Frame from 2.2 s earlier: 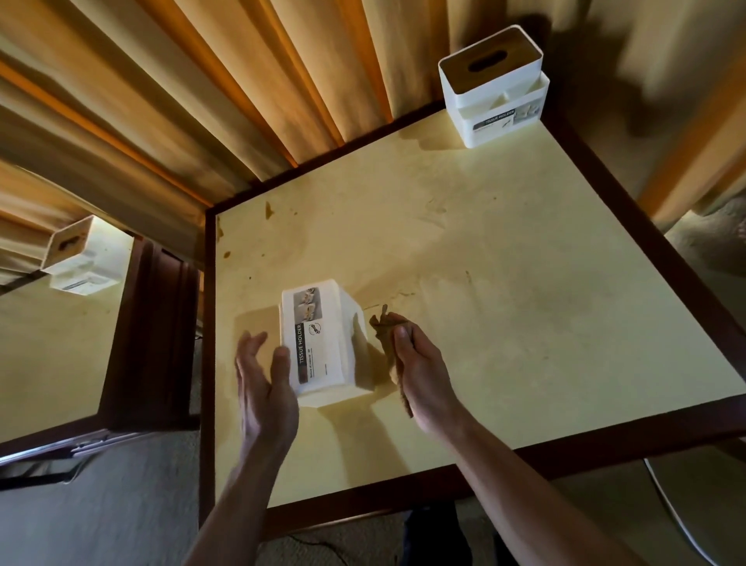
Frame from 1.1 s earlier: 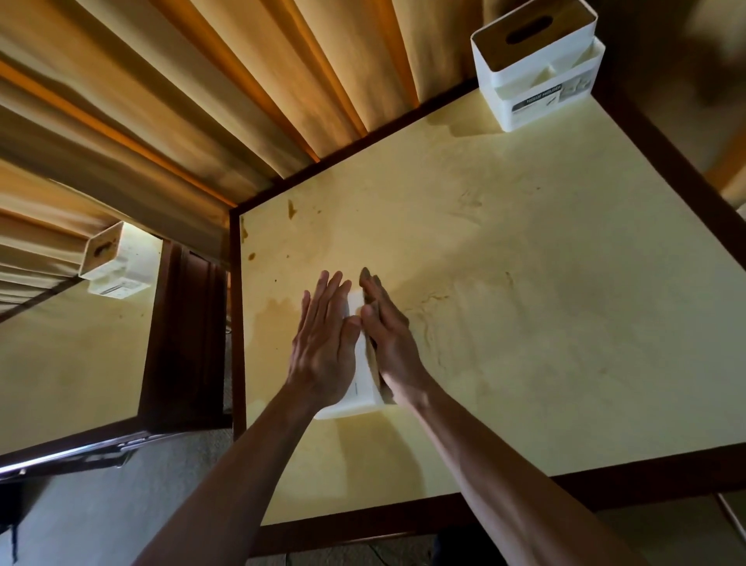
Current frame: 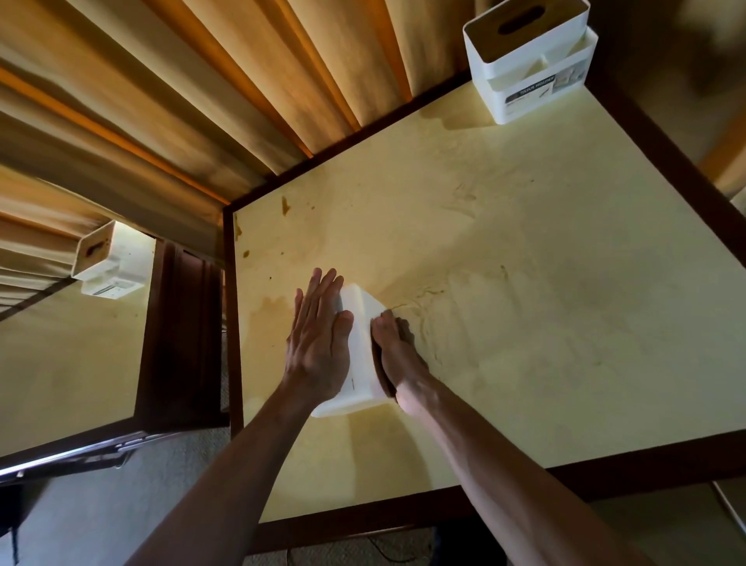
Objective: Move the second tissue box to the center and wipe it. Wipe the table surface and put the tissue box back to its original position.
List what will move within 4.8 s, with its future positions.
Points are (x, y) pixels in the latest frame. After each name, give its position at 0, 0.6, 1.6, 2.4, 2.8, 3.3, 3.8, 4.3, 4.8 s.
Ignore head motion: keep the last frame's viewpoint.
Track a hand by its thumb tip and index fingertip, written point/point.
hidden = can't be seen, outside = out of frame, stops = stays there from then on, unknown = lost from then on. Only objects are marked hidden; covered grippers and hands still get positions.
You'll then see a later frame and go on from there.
white tissue box with wooden lid: (353, 350) (345, 350) (349, 349) (343, 350) (351, 350) (358, 357) (373, 364) (399, 351) (399, 351)
brown cleaning cloth: (389, 350) (384, 341) (392, 334) (382, 347) (404, 364) (403, 353) (400, 334) (352, 255) (291, 232)
left hand: (338, 308)/(337, 277) (334, 305)/(338, 279) (333, 303)/(333, 275) (331, 302)/(332, 276) (330, 304)/(332, 276) (335, 311)/(340, 283) (348, 310)/(346, 277) (333, 261)/(322, 213) (284, 229)/(286, 217)
right hand: (378, 308)/(378, 315) (355, 359)/(359, 316) (368, 294)/(361, 314) (358, 373)/(361, 327) (375, 343)/(376, 321) (379, 325)/(379, 314) (399, 294)/(386, 306) (337, 225)/(329, 222) (288, 212)/(281, 195)

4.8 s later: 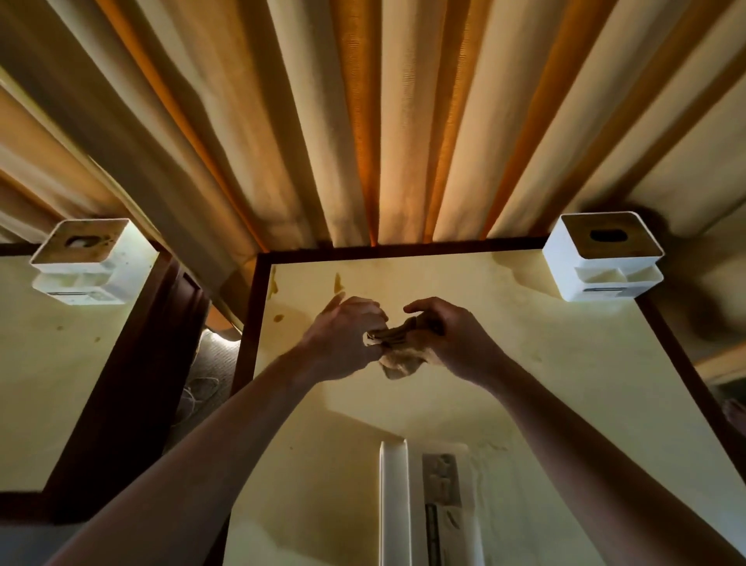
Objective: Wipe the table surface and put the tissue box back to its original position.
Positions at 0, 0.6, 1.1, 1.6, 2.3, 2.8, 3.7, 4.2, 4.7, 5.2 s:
brown cleaning cloth: (399, 350) (323, 345) (279, 256) (278, 302) (289, 294) (368, 280) (303, 332) (356, 325) (352, 323) (350, 315)
left hand: (390, 342)/(388, 326) (296, 334)/(305, 330) (247, 265)/(250, 256) (260, 334)/(263, 322) (296, 302)/(279, 283) (383, 282)/(373, 256) (317, 338)/(303, 318) (365, 338)/(355, 306) (319, 357)/(326, 352) (328, 338)/(336, 325)
right hand: (410, 333)/(404, 311) (352, 330)/(339, 318) (300, 245)/(298, 240) (308, 328)/(305, 320) (402, 335)/(422, 306) (400, 336)/(424, 306) (398, 335)/(421, 307) (395, 329)/(410, 304) (380, 364)/(368, 349) (367, 340)/(347, 322)

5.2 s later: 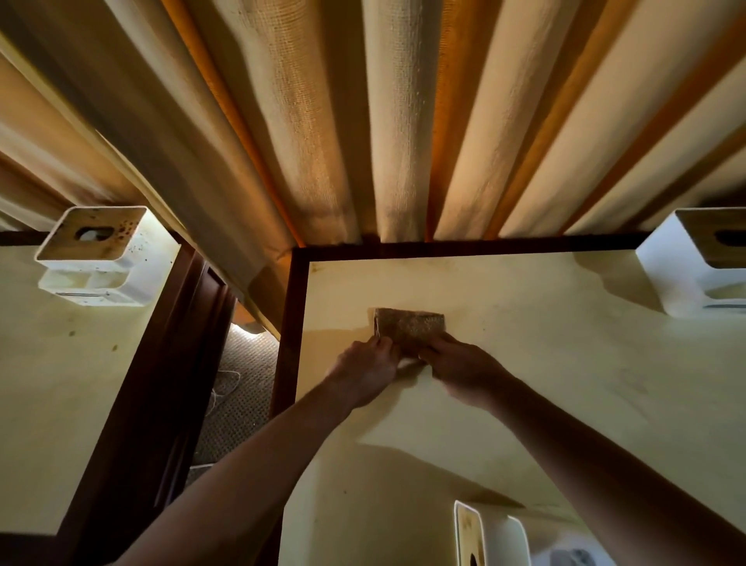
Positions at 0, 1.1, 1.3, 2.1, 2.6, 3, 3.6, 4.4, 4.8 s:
white tissue box with wooden lid: (525, 539) (525, 539) (525, 539) (525, 539) (525, 539) (525, 539) (495, 503) (485, 521) (438, 433)
brown cleaning cloth: (409, 330) (367, 340) (358, 381) outside outside outside outside stops
left hand: (383, 356)/(390, 340) (346, 346)/(348, 326) (331, 414)/(333, 396) outside outside outside outside outside outside/(449, 468)
right hand: (431, 361)/(405, 338) (401, 340)/(391, 328) (408, 410)/(388, 385) outside outside outside outside/(520, 477) outside/(522, 539) (523, 527)/(499, 412)

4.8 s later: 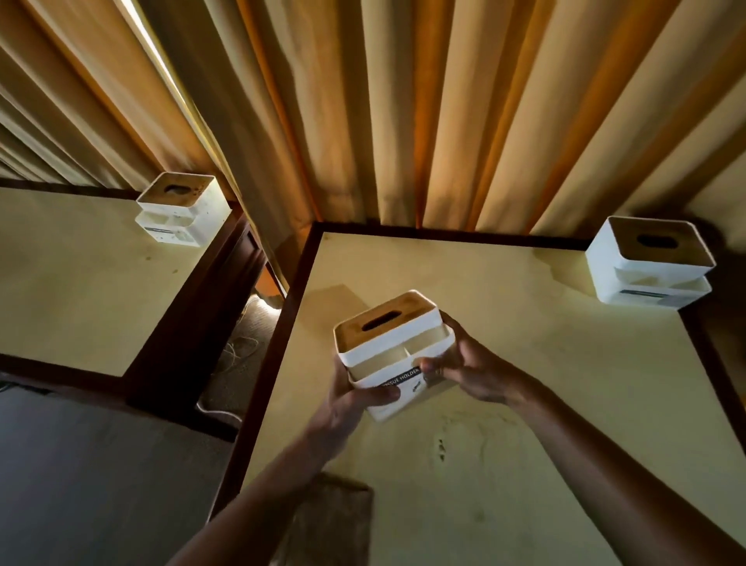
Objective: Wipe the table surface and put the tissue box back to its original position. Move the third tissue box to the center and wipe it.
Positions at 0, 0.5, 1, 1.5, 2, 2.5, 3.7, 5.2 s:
white tissue box with wooden lid: (394, 354) (347, 284) (342, 260) (342, 240) stops
brown cleaning cloth: (329, 523) (329, 523) (329, 523) (329, 523) (329, 523) (329, 523) (426, 414) (422, 473)
left hand: (394, 398)/(382, 341) (326, 320)/(315, 258) (325, 299)/(318, 251) (325, 280)/(323, 240) (327, 279)/(323, 236) (294, 316)/(291, 292) (476, 448)/(451, 405) outside/(409, 512)
right hand: (415, 367)/(422, 313) (353, 308)/(367, 270) (333, 270)/(358, 254) (333, 252)/(364, 236) (338, 260)/(367, 236) (403, 327)/(432, 302) outside (499, 553)/(495, 527)

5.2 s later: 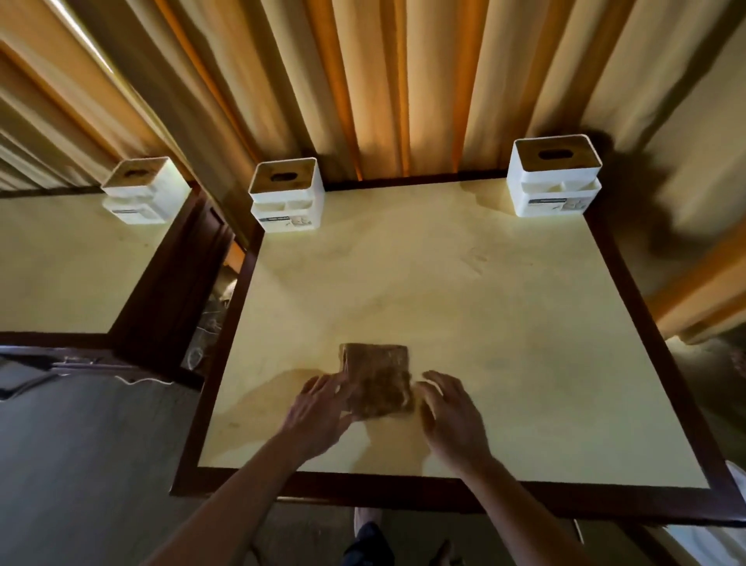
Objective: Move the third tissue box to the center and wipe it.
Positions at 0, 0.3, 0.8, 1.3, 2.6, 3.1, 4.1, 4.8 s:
brown cleaning cloth: (375, 379) (376, 378) (371, 372) (222, 352) (66, 237) (93, 290) (89, 285) (60, 276)
left hand: (351, 436)/(353, 395) (351, 415)/(356, 385) (330, 410)/(329, 410) (192, 346)/(201, 337) (38, 232)/(47, 227) (51, 312)/(70, 312) (85, 270)/(91, 268) (64, 253)/(69, 257)
right hand: (420, 406)/(417, 389) (396, 416)/(392, 391) (394, 421)/(381, 398) (228, 345)/(239, 343) (74, 242)/(73, 235) (82, 327)/(84, 307) (49, 285)/(83, 291) (49, 259)/(93, 269)

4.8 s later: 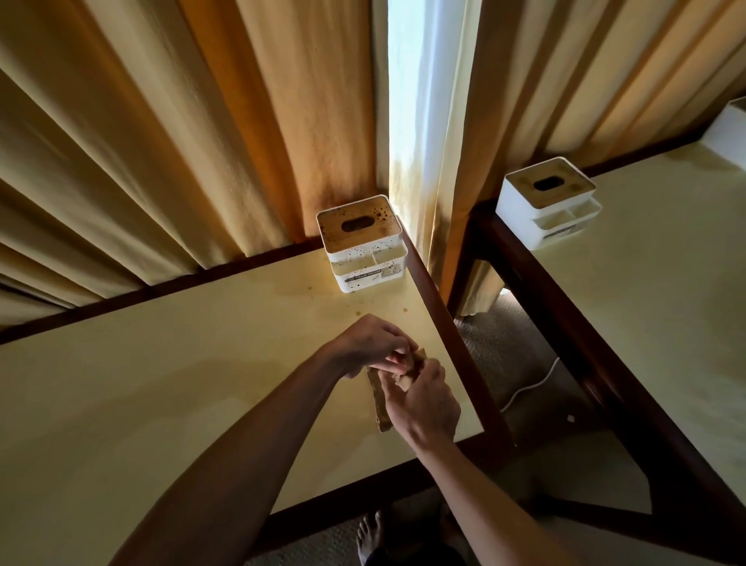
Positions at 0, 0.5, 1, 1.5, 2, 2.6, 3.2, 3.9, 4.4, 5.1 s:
brown cleaning cloth: (394, 385) (397, 393) (407, 385) (408, 377) (403, 331) (403, 336) (413, 345) (415, 331) (425, 395) (418, 390)
left hand: (404, 351)/(413, 353) (409, 343)/(416, 343) (408, 336)/(406, 330) (385, 324)/(385, 322) (366, 299)/(375, 288) (366, 303)/(365, 296) (362, 310)/(366, 301) (384, 343)/(387, 337) (397, 400)/(398, 403) (386, 371)/(371, 358)
right hand: (383, 367)/(424, 360) (413, 372)/(429, 364) (443, 357)/(436, 344) (436, 349)/(435, 340) (440, 299)/(435, 293) (442, 294)/(438, 287) (453, 290)/(437, 285) (455, 317)/(442, 315) (459, 384)/(448, 380) (431, 353)/(433, 343)

